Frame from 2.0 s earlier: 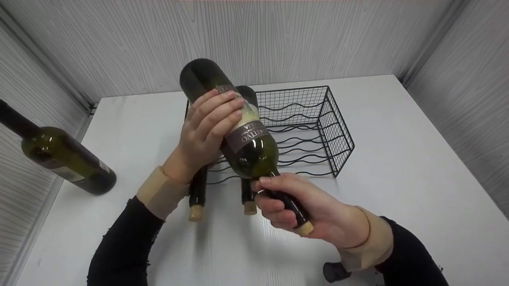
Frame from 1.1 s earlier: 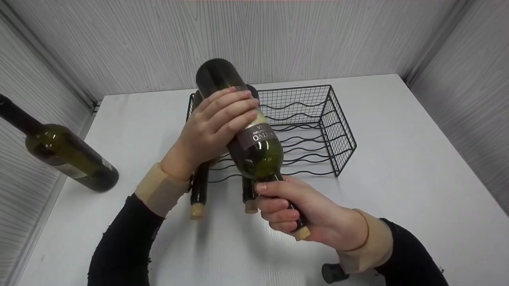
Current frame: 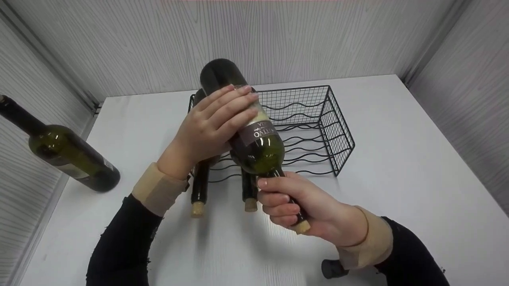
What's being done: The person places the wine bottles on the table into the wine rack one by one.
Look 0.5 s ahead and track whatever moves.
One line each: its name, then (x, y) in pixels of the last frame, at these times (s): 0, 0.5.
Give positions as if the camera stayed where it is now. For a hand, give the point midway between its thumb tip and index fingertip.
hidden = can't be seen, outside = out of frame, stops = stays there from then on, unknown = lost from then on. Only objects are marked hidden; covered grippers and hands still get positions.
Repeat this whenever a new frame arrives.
left hand: (249, 111) (237, 106)

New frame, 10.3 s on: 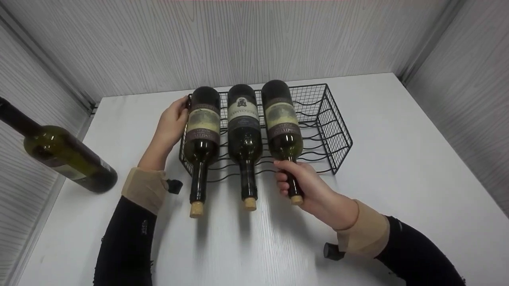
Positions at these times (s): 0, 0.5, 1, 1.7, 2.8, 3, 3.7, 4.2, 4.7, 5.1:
right hand: (273, 162) (272, 161) (273, 161) (284, 158) (337, 114) (343, 106) (338, 103) (334, 109) stops

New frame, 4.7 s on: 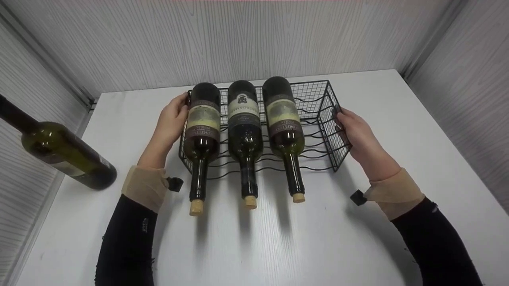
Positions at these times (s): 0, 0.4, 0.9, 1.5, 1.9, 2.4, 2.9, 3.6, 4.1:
left hand: (183, 95) (183, 94) (168, 85) (81, 62) (5, 66) (8, 87) (26, 111) (43, 131) (63, 136)

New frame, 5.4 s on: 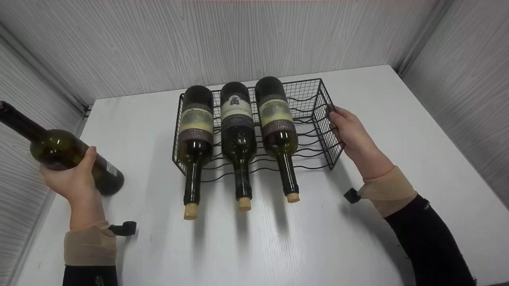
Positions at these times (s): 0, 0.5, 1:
green wine bottle with cream and maroon label: (68, 156) (69, 154) (71, 131)
left hand: (74, 144) (75, 142) (76, 119)

